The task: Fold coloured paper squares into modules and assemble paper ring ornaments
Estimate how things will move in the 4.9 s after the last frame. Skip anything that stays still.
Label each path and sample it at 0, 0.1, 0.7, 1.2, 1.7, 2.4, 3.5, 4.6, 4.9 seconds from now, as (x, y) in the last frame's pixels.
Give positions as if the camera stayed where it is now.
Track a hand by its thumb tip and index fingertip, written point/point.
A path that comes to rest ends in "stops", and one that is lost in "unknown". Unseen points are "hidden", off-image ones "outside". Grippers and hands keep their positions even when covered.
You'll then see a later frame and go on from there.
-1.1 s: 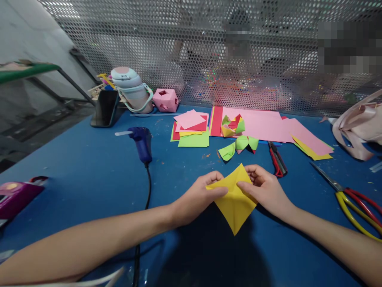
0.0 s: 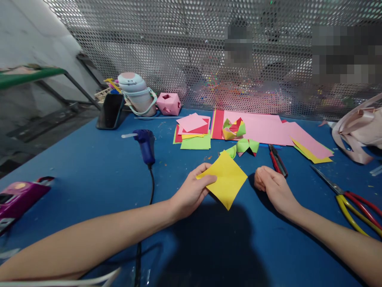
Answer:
yellow origami paper: (226, 179) (225, 176) (232, 187) (232, 185) (232, 193) (236, 208) (233, 209) (229, 211) (231, 207)
left hand: (219, 177)/(214, 173) (219, 177)/(214, 170) (231, 194)/(231, 178) (224, 180)/(226, 171) (226, 183)/(230, 179) (233, 194)/(235, 208) (231, 194)/(236, 200) (234, 196)/(238, 201) (231, 195)/(235, 198)
right hand: (258, 168)/(264, 185) (256, 168)/(262, 186) (244, 178)/(245, 183) (246, 179)/(251, 185) (244, 181)/(247, 185) (241, 198)/(235, 201) (240, 195)/(233, 194) (245, 208)/(230, 202) (242, 197)/(232, 195)

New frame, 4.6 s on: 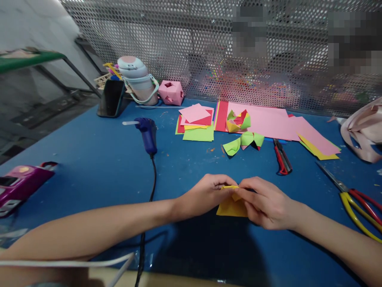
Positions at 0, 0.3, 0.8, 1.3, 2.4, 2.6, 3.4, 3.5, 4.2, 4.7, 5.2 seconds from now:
yellow origami paper: (232, 203) (234, 199) (235, 197) (235, 195) (232, 203) (232, 203) (233, 198) (232, 198) (230, 204) (234, 193) (230, 206)
left hand: (237, 189)/(240, 193) (234, 188)/(238, 190) (224, 191)/(239, 187) (226, 190)/(240, 184) (238, 184)/(237, 198) (236, 185)/(231, 200) (237, 187)/(235, 196) (235, 186)/(234, 196) (234, 189)/(232, 196) (223, 181)/(228, 188) (231, 189)/(229, 195)
right hand: (248, 201)/(233, 194) (245, 190)/(235, 187) (243, 185)/(242, 188) (244, 185)/(241, 187) (239, 188)/(239, 183) (239, 189)/(239, 184) (241, 183)/(238, 183) (241, 185)/(238, 186) (239, 187)/(238, 194) (245, 181)/(242, 188) (238, 188)/(237, 193)

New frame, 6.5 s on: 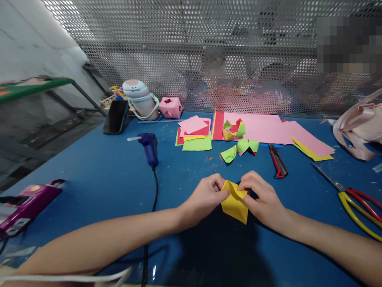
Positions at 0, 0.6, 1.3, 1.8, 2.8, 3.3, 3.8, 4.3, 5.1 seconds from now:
yellow origami paper: (235, 202) (234, 201) (236, 205) (235, 211) (233, 199) (233, 203) (229, 196) (230, 196) (233, 194)
right hand: (245, 190)/(240, 194) (239, 189)/(237, 189) (237, 188)/(233, 191) (235, 192)/(230, 197) (235, 189)/(234, 192) (235, 192)/(228, 195) (234, 198)/(232, 189) (237, 191)/(234, 190) (242, 192)/(242, 190)

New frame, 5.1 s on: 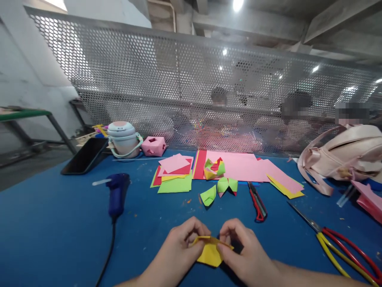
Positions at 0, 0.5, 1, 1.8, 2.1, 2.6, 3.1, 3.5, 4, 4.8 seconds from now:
yellow origami paper: (210, 251) (209, 254) (207, 257) (199, 225) (197, 228) (198, 230) stops
left hand: (202, 244)/(205, 242) (203, 252)/(202, 251) (194, 259)/(202, 254) (200, 222)/(201, 224) (199, 222)/(200, 227) (197, 222)/(199, 230) (200, 229)/(205, 225) (200, 221)/(205, 222) (200, 220)/(203, 223) (199, 217)/(201, 229)
right hand: (221, 247)/(220, 243) (216, 251)/(218, 252) (217, 247)/(218, 253) (205, 215)/(207, 215) (209, 222)/(203, 225) (206, 220)/(204, 222) (206, 220)/(203, 221) (205, 221)/(206, 222) (205, 219)/(206, 225) (205, 220)/(208, 229)

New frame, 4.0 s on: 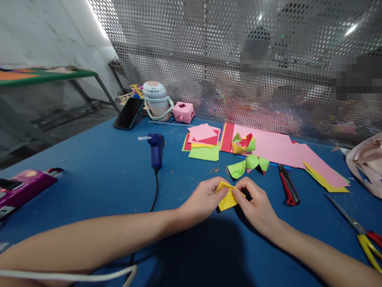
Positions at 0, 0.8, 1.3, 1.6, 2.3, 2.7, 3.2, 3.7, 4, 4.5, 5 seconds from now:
left hand: (230, 189)/(232, 192) (230, 187)/(229, 196) (229, 184)/(231, 192) (227, 180)/(230, 186) (230, 188)/(221, 190) (228, 189)/(225, 186) (223, 199)/(228, 196) (225, 197)/(231, 198) (222, 193)/(227, 190) (223, 192)/(226, 192) (225, 195)/(228, 194)
right hand: (235, 190)/(236, 195) (235, 190)/(237, 198) (234, 192)/(237, 200) (234, 189)/(237, 198) (234, 190)/(233, 192) (237, 187)/(235, 193) (234, 192)/(233, 196) (235, 190)/(233, 196) (234, 191)/(236, 198) (233, 193)/(236, 201) (232, 193)/(235, 203)

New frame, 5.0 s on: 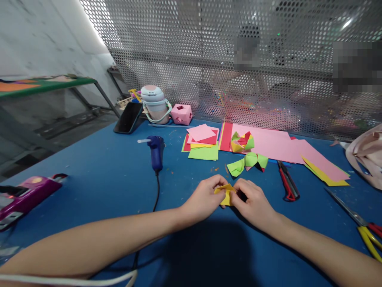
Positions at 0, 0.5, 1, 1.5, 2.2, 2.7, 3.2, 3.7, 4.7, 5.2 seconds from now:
yellow origami paper: (226, 195) (226, 196) (226, 190) (225, 189) (227, 185) (225, 187) (226, 191) stops
green folded paper module: (236, 167) (236, 167) (236, 167) (236, 173) (233, 187) (230, 182) (232, 189) (228, 183) (234, 191) (232, 191)
left hand: (225, 193)/(228, 192) (227, 191)/(230, 190) (222, 187)/(226, 187) (225, 182)/(224, 182) (226, 179)/(216, 181) (226, 184)/(226, 179) (227, 185)/(229, 183) (226, 184)/(221, 185) (228, 185)/(228, 184) (226, 186)/(231, 187)
right hand: (232, 191)/(236, 200) (232, 191)/(235, 199) (243, 173)/(240, 173) (245, 176)/(241, 178) (237, 189)/(233, 191) (236, 191)/(234, 193) (237, 186)/(236, 193) (233, 187)/(235, 189) (238, 181)/(235, 188) (235, 184)/(234, 191)

